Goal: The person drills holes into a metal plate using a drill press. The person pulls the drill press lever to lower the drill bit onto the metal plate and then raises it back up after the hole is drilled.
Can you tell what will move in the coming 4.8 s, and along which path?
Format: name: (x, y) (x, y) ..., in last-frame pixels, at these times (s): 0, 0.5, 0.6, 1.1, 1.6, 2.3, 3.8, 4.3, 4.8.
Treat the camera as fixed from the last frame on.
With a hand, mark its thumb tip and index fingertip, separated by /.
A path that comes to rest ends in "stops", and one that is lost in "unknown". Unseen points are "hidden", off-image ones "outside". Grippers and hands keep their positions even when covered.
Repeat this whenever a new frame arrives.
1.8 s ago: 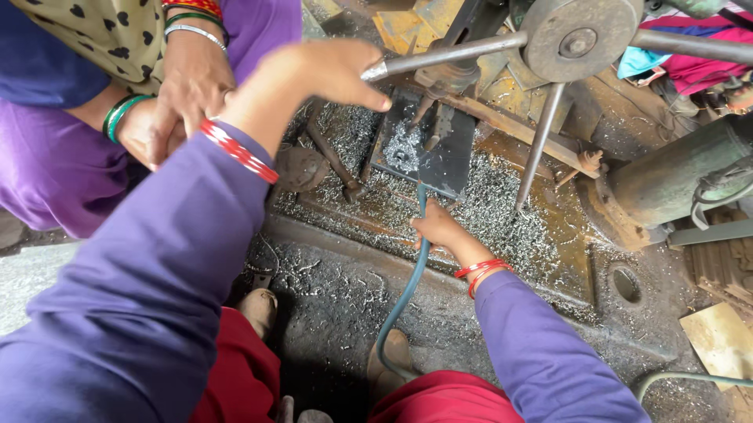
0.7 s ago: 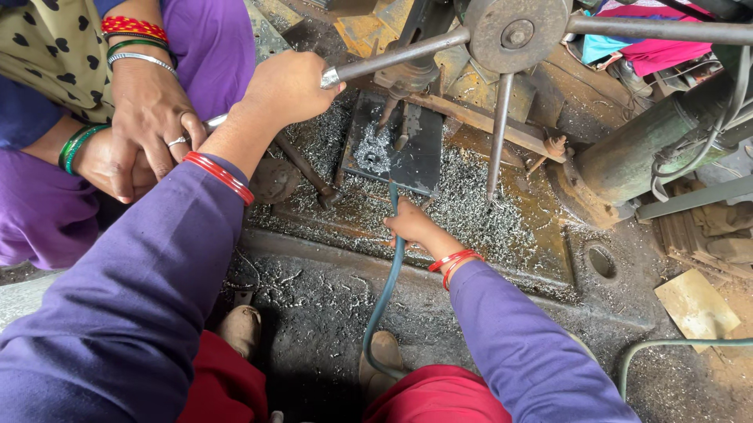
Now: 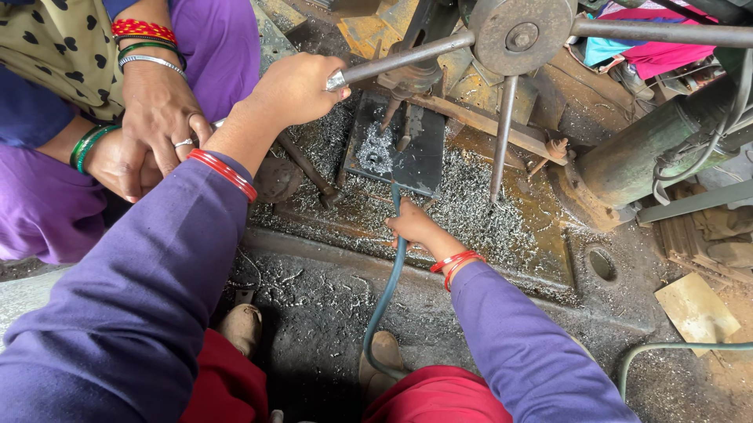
left hand: (346, 93)/(339, 81) (348, 94)/(342, 82) (347, 96)/(343, 83) (349, 97)/(343, 87) (351, 99)/(340, 89) (349, 102)/(343, 95) (353, 103)/(349, 96) stops

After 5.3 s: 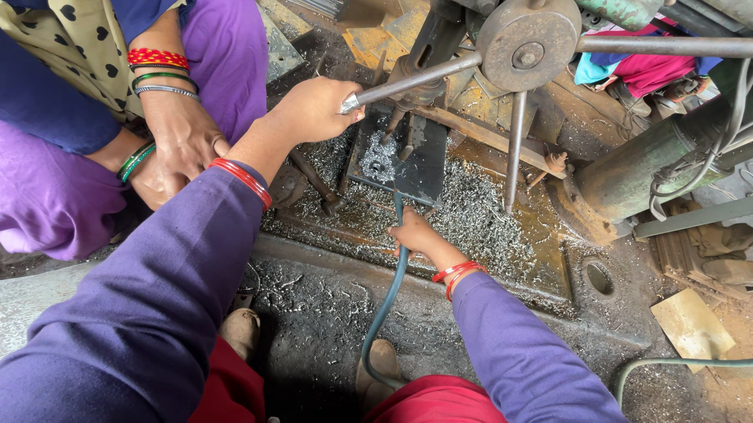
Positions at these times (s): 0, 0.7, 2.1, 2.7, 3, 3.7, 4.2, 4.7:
left hand: (362, 116)/(357, 108) (362, 118)/(357, 111) (363, 121)/(357, 114) (365, 123)/(357, 116) (366, 124)/(358, 117) (369, 128)/(364, 116) (373, 133)/(369, 126) (374, 135)/(372, 130)

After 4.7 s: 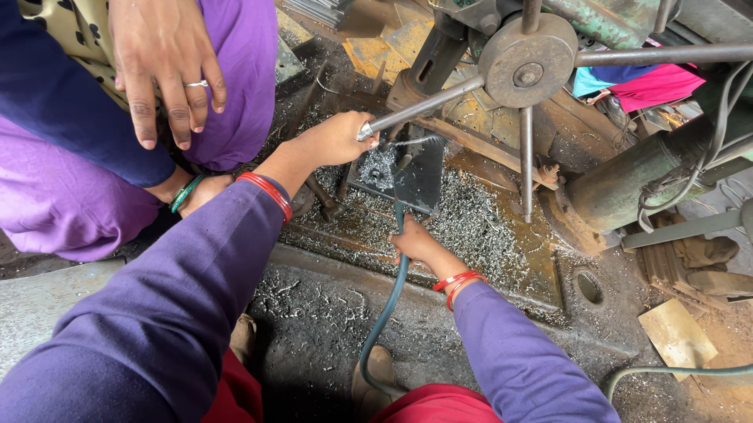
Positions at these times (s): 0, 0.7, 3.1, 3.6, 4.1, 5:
drill press spoked feed lever: (527, 73) (527, 73) hidden hidden (515, 64) (511, 47)
blue-green coolant hose: (387, 309) (389, 312) (451, 366) (452, 367) (447, 368) (425, 352)
right hand: (391, 237)/(399, 226) (388, 242)/(397, 232) (454, 279)/(455, 267) (455, 281)/(458, 258) (443, 286)/(443, 263) (429, 257)/(451, 231)

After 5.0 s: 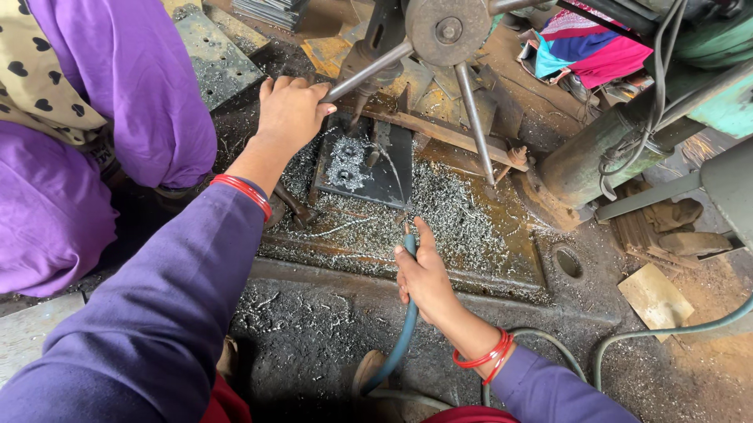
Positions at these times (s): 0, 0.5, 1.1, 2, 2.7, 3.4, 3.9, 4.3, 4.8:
blue-green coolant hose: (401, 344) (399, 339) (400, 339) (403, 341) (403, 341) (404, 341) (406, 341) (410, 329) (414, 321)
left hand: (331, 108)/(326, 88) (331, 111)/(327, 89) (306, 106)/(303, 95) (261, 163)/(247, 167) stops
right hand: (396, 249)/(417, 220) (399, 243)/(417, 215) (397, 247)/(411, 220) (398, 252)/(411, 225) (397, 252)/(410, 226) (398, 253)/(409, 227) (399, 253)/(410, 228) (398, 255)/(407, 231) (401, 258)/(410, 237)

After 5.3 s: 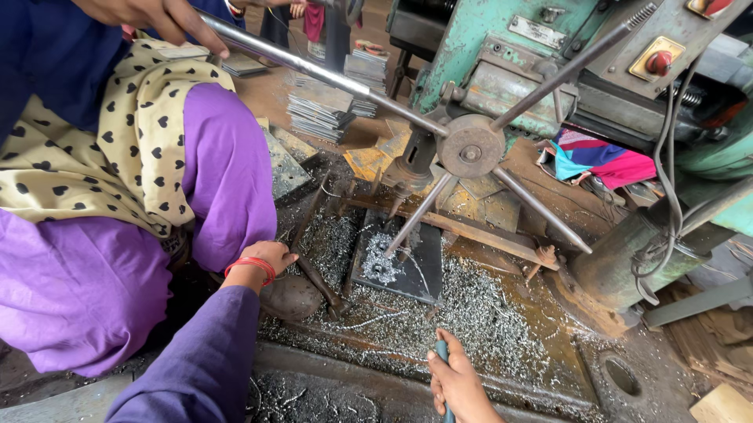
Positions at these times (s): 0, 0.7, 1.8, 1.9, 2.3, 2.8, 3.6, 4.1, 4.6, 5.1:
blue-green coolant hose: (445, 370) (440, 336) (432, 385) (434, 398) outside outside (427, 414) (421, 375) (411, 396) (418, 390)
left hand: (297, 257)/(285, 259) (319, 238)/(311, 239) (325, 101)/(304, 70) (317, 102)/(299, 76) (302, 103)/(297, 83) (299, 103)/(295, 74) (318, 114)/(304, 94) (319, 117)/(305, 105) (314, 108)/(307, 94) (310, 104)/(301, 94)
right hand: (428, 356)/(440, 333) (429, 338)/(437, 321) (414, 349)/(417, 329) (415, 349)/(418, 331) (426, 350)/(423, 336) (428, 351)/(425, 337) (411, 343)/(408, 330) (404, 274)/(406, 279) (424, 286)/(429, 292) (423, 286)/(428, 290)

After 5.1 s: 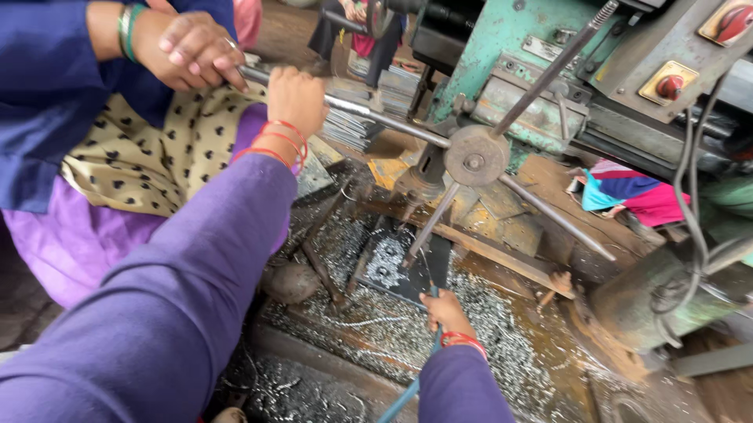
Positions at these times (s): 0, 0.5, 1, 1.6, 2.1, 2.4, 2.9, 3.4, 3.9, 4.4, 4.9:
drill press spoked feed lever: (475, 160) (476, 156) (478, 160) (473, 156) (460, 155) (387, 114) (518, 181) (519, 182) (520, 184) (518, 177) (505, 171)
blue-green coolant hose: (402, 399) (409, 390) (391, 409) (390, 413) (381, 417) outside outside outside outside outside (401, 405)
left hand: (323, 105)/(315, 96) (322, 107)/(314, 99) (316, 113)/(311, 105) (304, 111)/(302, 106) (308, 135)/(302, 126) (385, 290)/(369, 276) (455, 355)/(447, 339) (474, 330)/(468, 315) (437, 203)/(433, 185) (355, 163)/(351, 147) (327, 159)/(328, 143)
right hand: (420, 295)/(425, 300) (423, 296)/(429, 300) (419, 302)/(424, 305) (416, 305)/(420, 305) (405, 300)/(409, 301) (418, 292)/(423, 295) (454, 330)/(456, 335) (456, 340)/(459, 345) (460, 334)/(463, 338) (436, 316)/(438, 317) (416, 308)/(419, 308)

